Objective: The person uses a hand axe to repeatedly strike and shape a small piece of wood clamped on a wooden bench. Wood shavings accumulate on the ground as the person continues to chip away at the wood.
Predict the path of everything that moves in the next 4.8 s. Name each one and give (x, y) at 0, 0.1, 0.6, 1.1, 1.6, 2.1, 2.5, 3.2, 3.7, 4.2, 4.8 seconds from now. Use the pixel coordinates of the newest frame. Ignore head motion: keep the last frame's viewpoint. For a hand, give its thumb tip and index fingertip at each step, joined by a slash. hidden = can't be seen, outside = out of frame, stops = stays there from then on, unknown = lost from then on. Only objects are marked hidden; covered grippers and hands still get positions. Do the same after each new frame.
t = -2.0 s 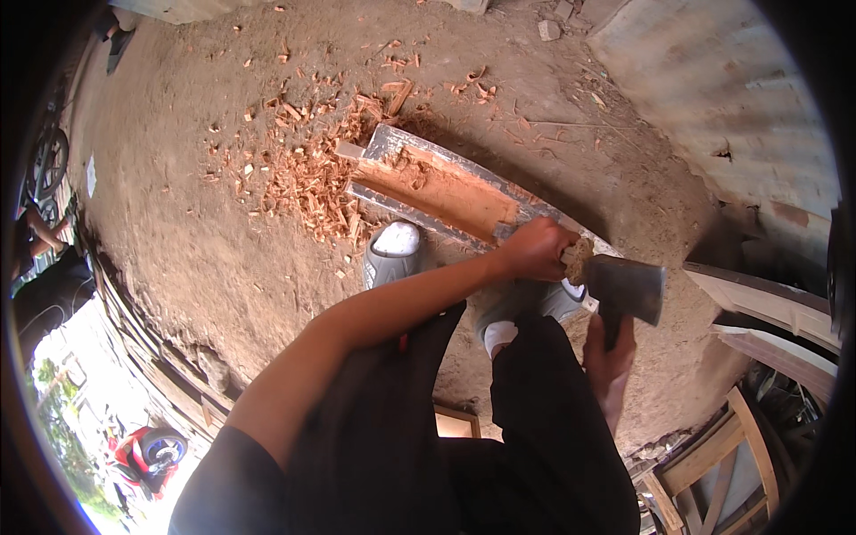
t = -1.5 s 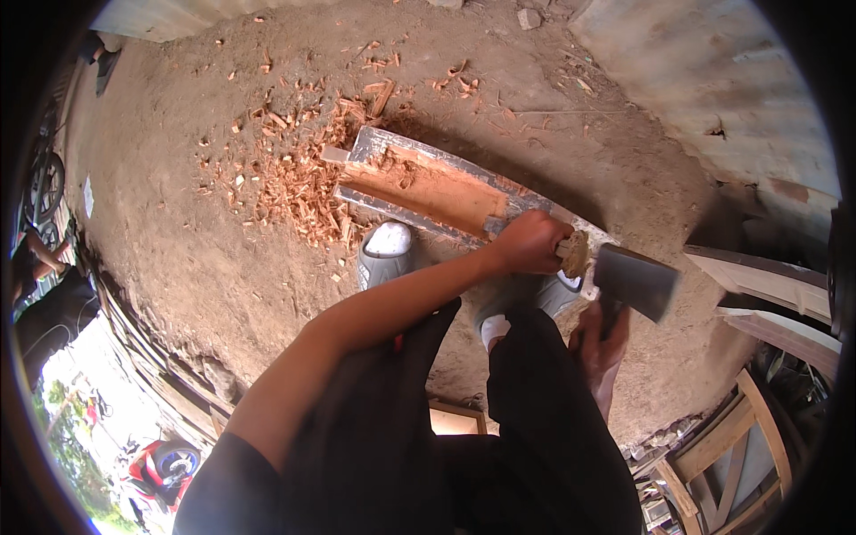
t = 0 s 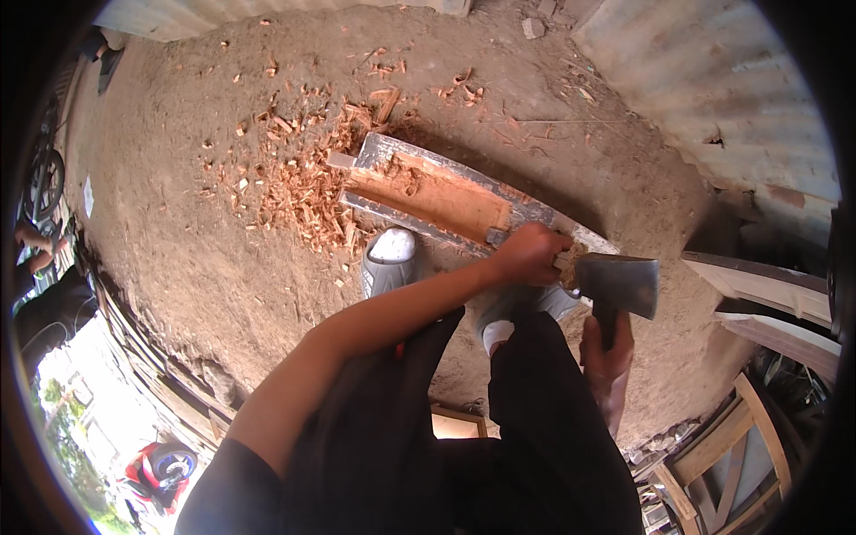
hand axe with dark handle: (614, 290) (635, 295) (618, 292) (610, 298) (623, 300) (619, 296) (613, 294) (607, 287) (633, 303) (620, 283) (611, 283)

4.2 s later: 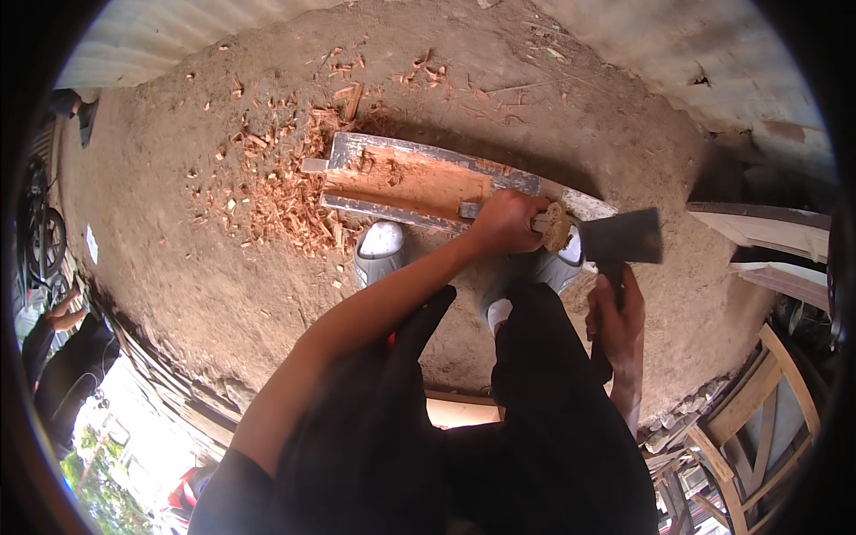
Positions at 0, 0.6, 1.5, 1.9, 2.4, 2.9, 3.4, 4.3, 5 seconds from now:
hand axe with dark handle: (618, 243) (609, 245) (612, 256) (601, 249) (610, 254) (639, 265) (612, 253) (607, 252) (627, 263)
chisel with frayed wooden handle: (524, 221) (523, 224) (527, 224) (522, 225) (507, 224) (536, 227) (531, 214) (525, 218) (525, 219)
left hand: (543, 232)/(543, 218) (544, 235)/(541, 221) (543, 238)/(540, 224) (538, 239)/(535, 225) (519, 242)/(522, 224) (553, 243)/(555, 223) (549, 230)/(548, 216) (540, 233)/(541, 218) (540, 234)/(539, 218)
right hand: (601, 275)/(603, 265) (595, 276)/(595, 265) (590, 276)/(591, 276) (592, 269)/(588, 275) (589, 279)/(588, 265) (619, 287)/(616, 277) (593, 277)/(597, 262) stops

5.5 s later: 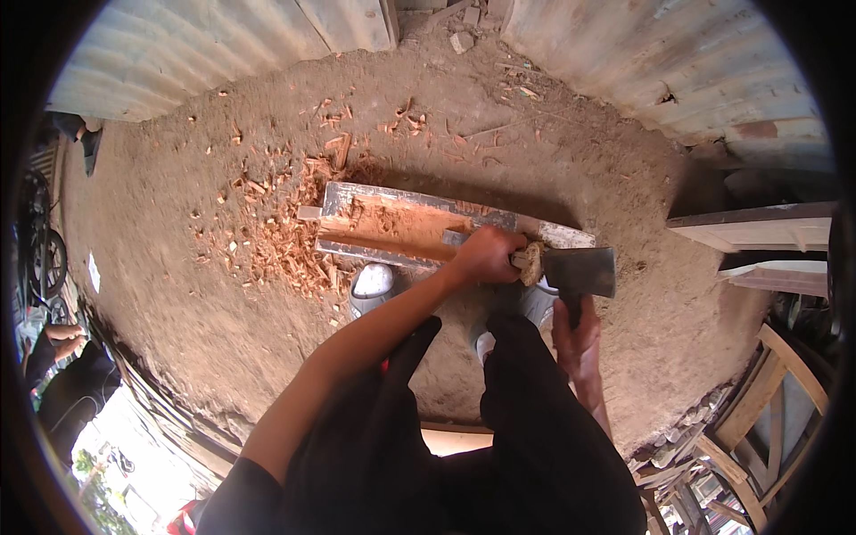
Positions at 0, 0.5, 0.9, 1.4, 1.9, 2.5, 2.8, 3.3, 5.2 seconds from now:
hand axe with dark handle: (576, 276) (584, 290) (569, 273) (571, 277) (601, 287) (585, 282) (585, 280) (579, 267) (579, 278)
chisel with frayed wooden handle: (503, 254) (502, 251) (494, 250) (497, 250) (497, 248) (494, 246) (495, 248) (491, 249) (488, 244)
left hand: (517, 267)/(517, 253) (516, 264)/(514, 249) (513, 266)/(516, 247) (512, 264)/(510, 248) (513, 260)/(517, 242) (512, 260)/(520, 239) (512, 260)/(515, 242) (507, 262)/(512, 244) (504, 256)/(503, 241)
right hand: (561, 304)/(570, 292) (557, 305)/(566, 293) (554, 303)/(560, 292) (556, 296)/(562, 293) (560, 297)/(568, 287) (560, 295)/(565, 284) (555, 291)/(558, 285) (557, 291)/(562, 296) (549, 289)/(552, 288)

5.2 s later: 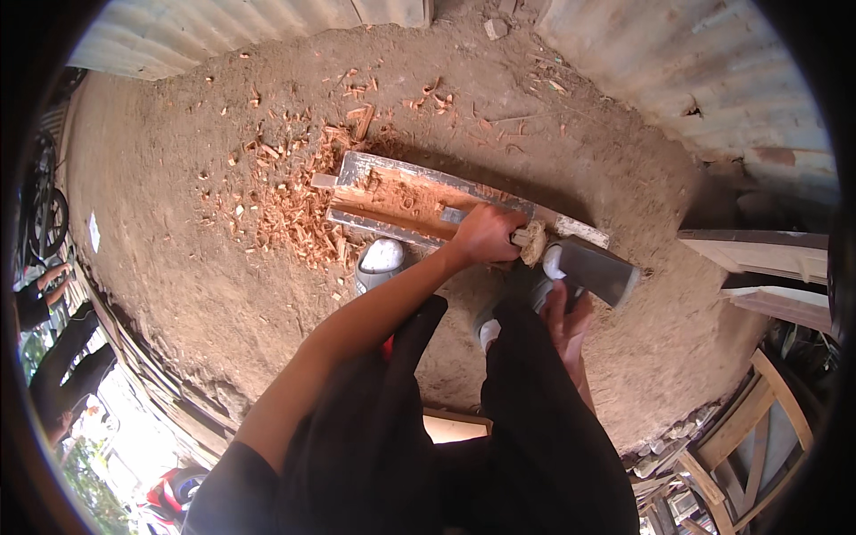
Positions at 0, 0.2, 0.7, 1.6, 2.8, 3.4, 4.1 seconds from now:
hand axe with dark handle: (590, 276) (611, 278) (578, 261) (579, 257) (573, 260) (572, 250) (589, 247)
chisel with frayed wooden handle: (503, 231) (501, 232) (503, 232) (504, 228) (496, 228) (493, 221) (490, 218)
left hand: (517, 245)/(518, 230) (518, 244)/(518, 230) (518, 244)/(520, 229) (521, 242)/(520, 225) (513, 240)/(513, 222) (513, 235)/(513, 216) (506, 228)/(508, 208)
right hand: (559, 283)/(561, 283) (568, 281)/(570, 285) (561, 277)/(561, 285) (564, 269)/(566, 282) (556, 271)/(553, 279) (551, 270)/(554, 281) (559, 263)/(557, 276)

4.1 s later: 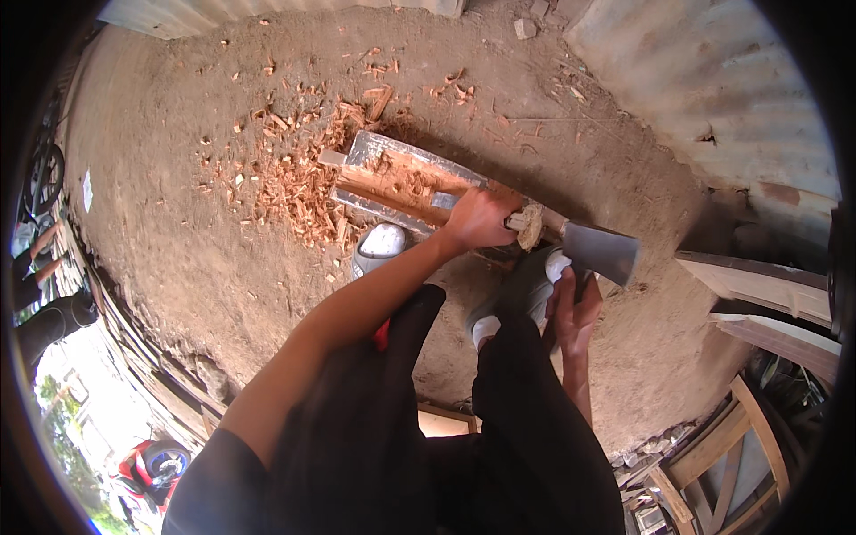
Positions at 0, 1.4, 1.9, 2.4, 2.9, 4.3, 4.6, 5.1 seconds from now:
hand axe with dark handle: (594, 257) (572, 246) (566, 252) (596, 255) (566, 241) (587, 231) (590, 236) (573, 240)
left hand: (512, 228)/(516, 209) (507, 225)/(514, 203) (506, 227)/(518, 204) (504, 233)/(507, 214) (501, 234)/(504, 216) (496, 225)/(509, 197) stops
right hand: (563, 269)/(558, 282) (551, 265)/(550, 276) (550, 261)/(548, 274) (555, 261)/(552, 276) (550, 258)/(551, 276) (554, 249)/(556, 264) (560, 253)/(561, 267) (551, 249)/(547, 268)

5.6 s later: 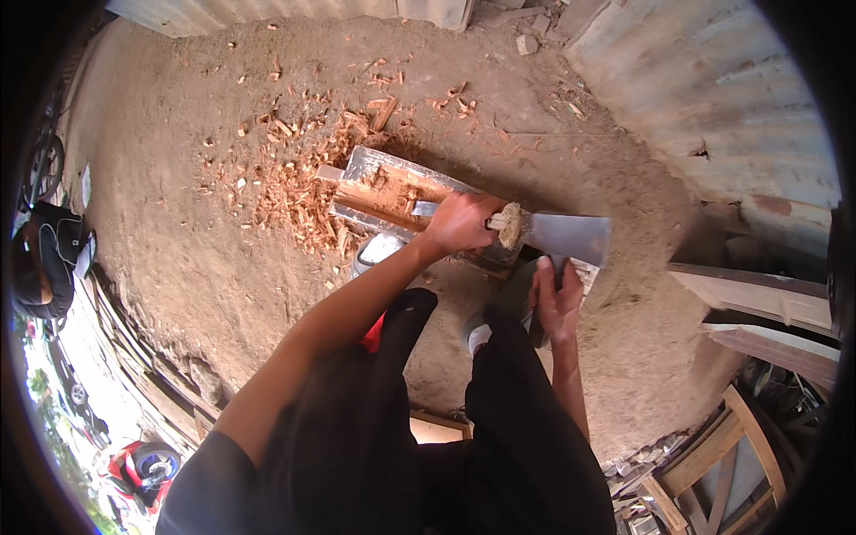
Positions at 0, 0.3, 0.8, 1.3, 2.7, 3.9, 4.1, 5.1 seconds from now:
hand axe with dark handle: (567, 243) (562, 242) (552, 247) (568, 229) (555, 236) (630, 301) (630, 302) (599, 304)
chisel with frayed wooden handle: (479, 219) (477, 225) (476, 224) (472, 215) (461, 211) (525, 254) (531, 248) (522, 252)
left hand: (493, 228)/(507, 203) (489, 232)/(505, 204) (489, 235)/(505, 207) (486, 227)/(499, 197) (476, 222)/(485, 196) (537, 273)/(553, 254) (535, 267)/(557, 247) (532, 269)/(542, 252)
right hand: (544, 259)/(541, 276) (541, 262)/(540, 277) (536, 264)/(541, 276) (541, 252)/(543, 269) (529, 251)/(524, 270) (593, 297)/(597, 296) (591, 300)/(599, 298) (567, 303)/(576, 289)

